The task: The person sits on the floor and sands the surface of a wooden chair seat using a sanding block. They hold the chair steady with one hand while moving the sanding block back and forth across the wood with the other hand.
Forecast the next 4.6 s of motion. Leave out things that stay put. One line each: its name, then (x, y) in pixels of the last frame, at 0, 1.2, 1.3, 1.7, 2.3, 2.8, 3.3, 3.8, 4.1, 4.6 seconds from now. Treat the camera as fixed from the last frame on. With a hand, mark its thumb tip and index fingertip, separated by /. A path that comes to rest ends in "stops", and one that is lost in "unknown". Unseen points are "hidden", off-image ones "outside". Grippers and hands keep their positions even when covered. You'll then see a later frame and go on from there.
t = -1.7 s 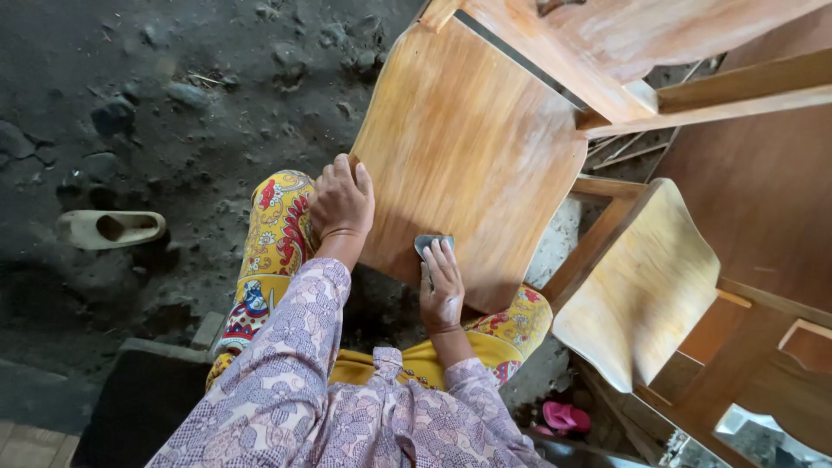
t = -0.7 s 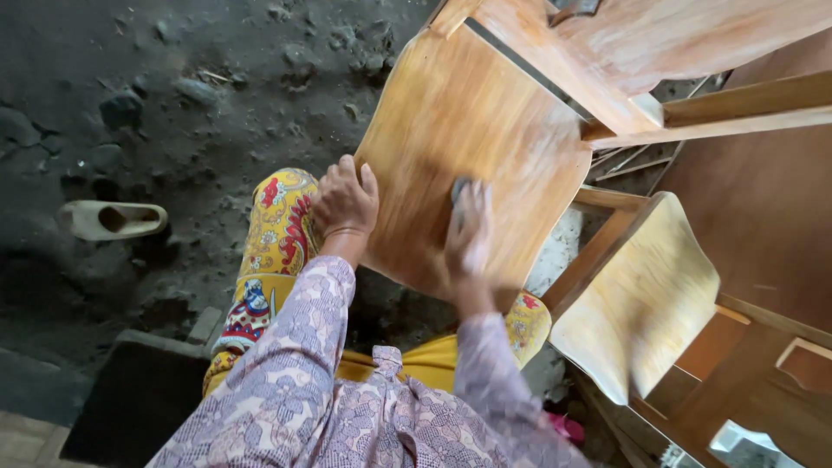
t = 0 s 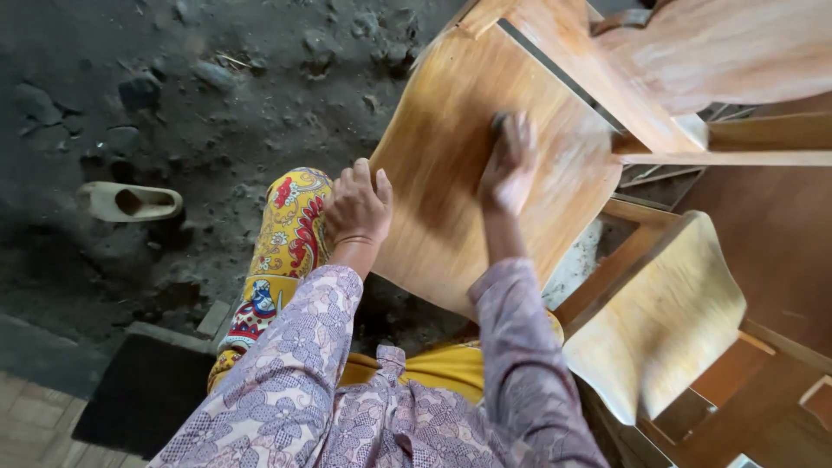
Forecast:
folded grey sandpaper: (503, 124) (488, 199) (512, 155) (549, 92) (452, 280) (526, 106) (499, 163) (442, 242) (496, 117) (495, 120)
left hand: (382, 175)/(365, 166) (385, 174)/(367, 166) (386, 175)/(367, 166) (384, 175)/(366, 167) (383, 173)/(365, 168) (383, 176)/(365, 172) (384, 176)/(366, 169) (393, 182)/(398, 150) stops
right hand: (503, 137)/(509, 115) (490, 216)/(489, 196) (513, 174)/(518, 150) (544, 110)/(553, 89) (440, 300)/(453, 276) (520, 122)/(531, 99) (485, 187)/(505, 160) (431, 266)/(433, 241) (482, 139)/(490, 109) (481, 140)/(496, 112)

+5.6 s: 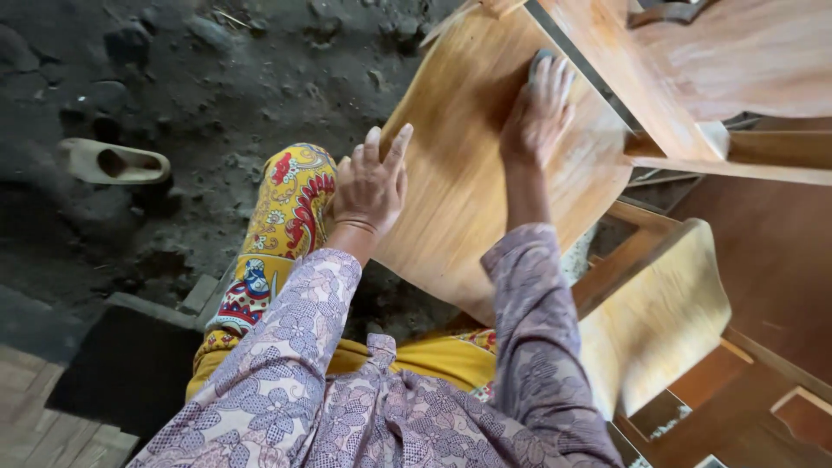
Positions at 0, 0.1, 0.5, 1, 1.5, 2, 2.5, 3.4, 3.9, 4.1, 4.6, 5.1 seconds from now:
folded grey sandpaper: (543, 64) (553, 54) (479, 204) (518, 194) (577, 125) (499, 266) (612, 154) (453, 284) (462, 227) (498, 171) (433, 257) (518, 91)
left hand: (402, 166)/(407, 126) (402, 167)/(407, 127) (403, 165)/(408, 126) (405, 162)/(407, 122) (402, 166)/(405, 127) (403, 163)/(408, 126) (402, 164)/(407, 126) (397, 254)/(412, 228) (393, 250)/(406, 222) (392, 251)/(405, 222) (399, 249)/(406, 218) (404, 245)/(400, 204)
right hand: (528, 85)/(547, 58) (538, 76)/(554, 47) (462, 230)/(478, 201) (502, 217)/(522, 189) (564, 142)/(586, 122) (486, 282)/(504, 261) (596, 171)/(615, 152) (441, 303)/(449, 281) (446, 248)/(455, 223) (477, 186)/(488, 159) (409, 284)/(419, 255) (502, 115)/(514, 81)

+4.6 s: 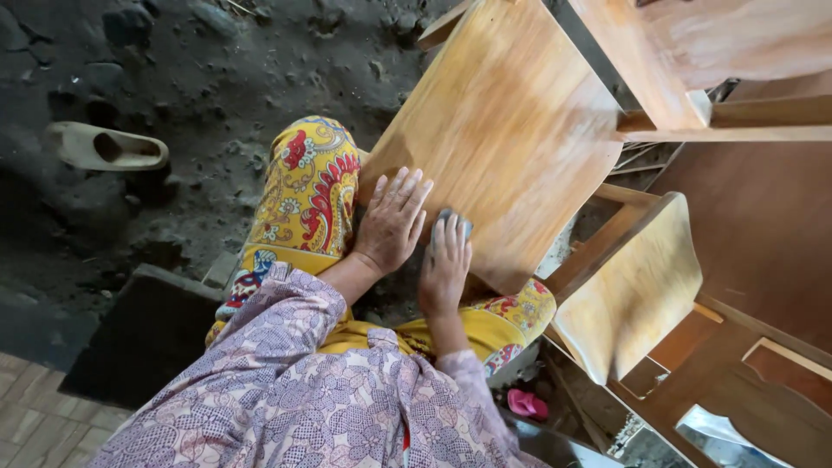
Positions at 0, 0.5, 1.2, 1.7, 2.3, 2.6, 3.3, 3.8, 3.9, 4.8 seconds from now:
folded grey sandpaper: (451, 222) (523, 68) (458, 175) (540, 23) (440, 230) (452, 250) (459, 269) (446, 245) (450, 246) (549, 174)
left hand: (423, 211)/(432, 181) (431, 205)/(427, 167) (433, 204)/(438, 175) (437, 205)/(440, 178) (429, 207)/(437, 186) (424, 226)/(425, 200) (470, 293)/(484, 267) (440, 254)/(456, 230) (444, 257)/(459, 231) (576, 190)/(540, 169)
right hand: (428, 250)/(438, 221) (508, 91)/(519, 59) (445, 206)/(450, 173) (520, 47)/(536, 17) (406, 256)/(413, 226) (467, 243)/(468, 240) (451, 269)/(436, 260) (428, 261)/(415, 256) (425, 260)/(413, 255) (420, 263)/(410, 254)

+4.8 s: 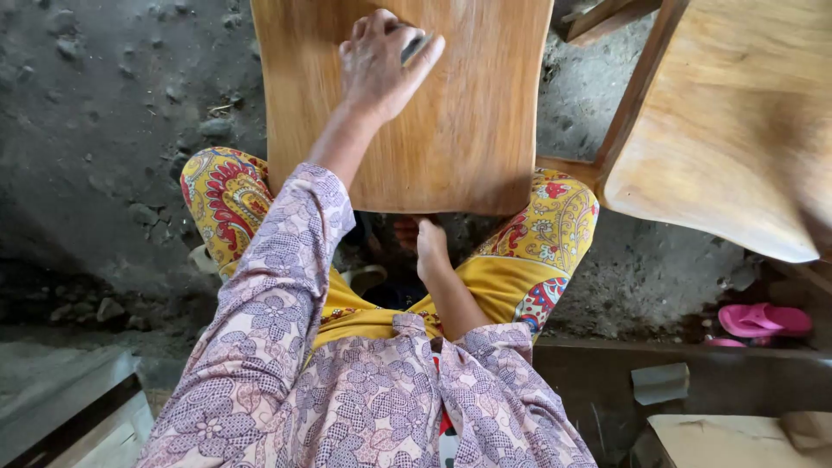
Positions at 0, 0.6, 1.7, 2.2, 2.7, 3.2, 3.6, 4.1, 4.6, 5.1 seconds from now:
folded grey sandpaper: (413, 48) (426, 77) (417, 153) (416, 146) (409, 192) (409, 73) (394, 191) (387, 220) (407, 201) (400, 237)
left hand: (439, 41)/(421, 47) (429, 20)/(416, 30) (437, 100)/(422, 117) (431, 80)/(418, 91) (419, 142)/(421, 143) (396, 17)/(402, 15) (387, 143)/(398, 132) (349, 182)/(344, 170) (403, 189)/(410, 198) (423, 213)/(417, 200)
right hand: (417, 222)/(401, 219) (416, 219)/(399, 220) (404, 222)/(391, 225) (405, 224)/(395, 224) (400, 221)/(393, 223) (406, 237)/(391, 228) (399, 237)/(394, 236) (404, 233)/(405, 236) (429, 220)/(432, 220) (359, 282)/(353, 254)

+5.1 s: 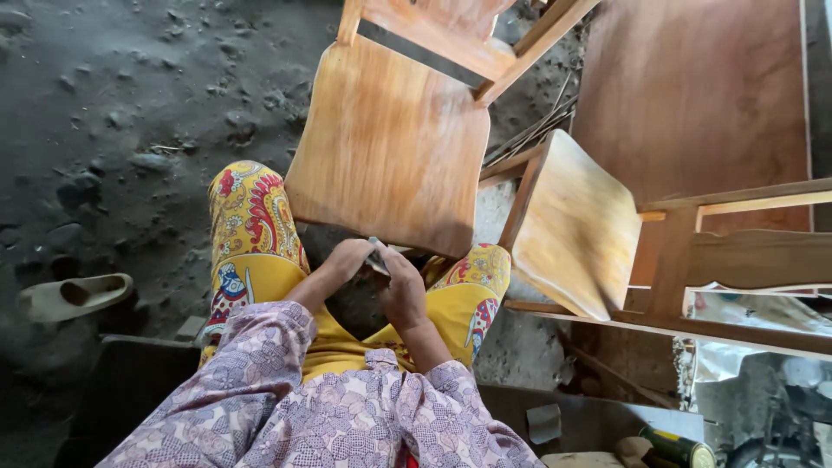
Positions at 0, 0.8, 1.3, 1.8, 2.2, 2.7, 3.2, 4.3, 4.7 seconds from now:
folded grey sandpaper: (377, 259) (413, 230) (421, 168) (397, 228) (396, 161) (386, 210) (381, 184) (364, 216) (370, 131)
left hand: (379, 259)/(375, 248) (355, 228)/(354, 201) (352, 233)/(355, 203) (350, 237)/(355, 205) (347, 244)/(354, 211) (348, 240)/(357, 210) (346, 238)/(347, 201) (341, 232)/(342, 190) (345, 235)/(346, 199)
right hand: (367, 266)/(373, 239) (404, 247)/(409, 227) (414, 182)/(418, 167) (394, 248)/(391, 226) (391, 175)/(392, 159) (387, 232)/(383, 208) (381, 201)/(377, 178) (368, 247)/(358, 213) (370, 149)/(366, 130)

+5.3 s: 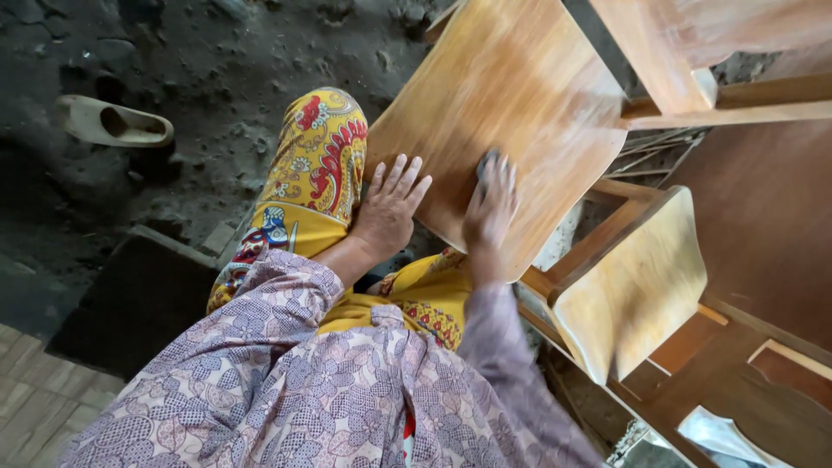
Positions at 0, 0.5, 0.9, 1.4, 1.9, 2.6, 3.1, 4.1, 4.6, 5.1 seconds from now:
folded grey sandpaper: (490, 162) (484, 195) (510, 195) (513, 217) (565, 181) (522, 248) (613, 136) (523, 194) (586, 65) (464, 220)
left hand: (403, 214)/(430, 178) (403, 213)/(431, 180) (402, 213)/(432, 180) (402, 211)/(432, 179) (399, 211)/(433, 178) (435, 159)/(455, 123) (449, 144)/(458, 110) (448, 145)/(455, 112) (449, 147)/(457, 111) (447, 140)/(454, 108)
right hand: (480, 180)/(489, 155) (474, 213)/(485, 187) (501, 211)/(512, 189) (502, 230)/(516, 210) (557, 195)/(567, 177) (508, 262)/(521, 245) (605, 144)/(615, 130) (513, 208)/(525, 189) (572, 76)/(586, 59) (446, 239)/(462, 213)

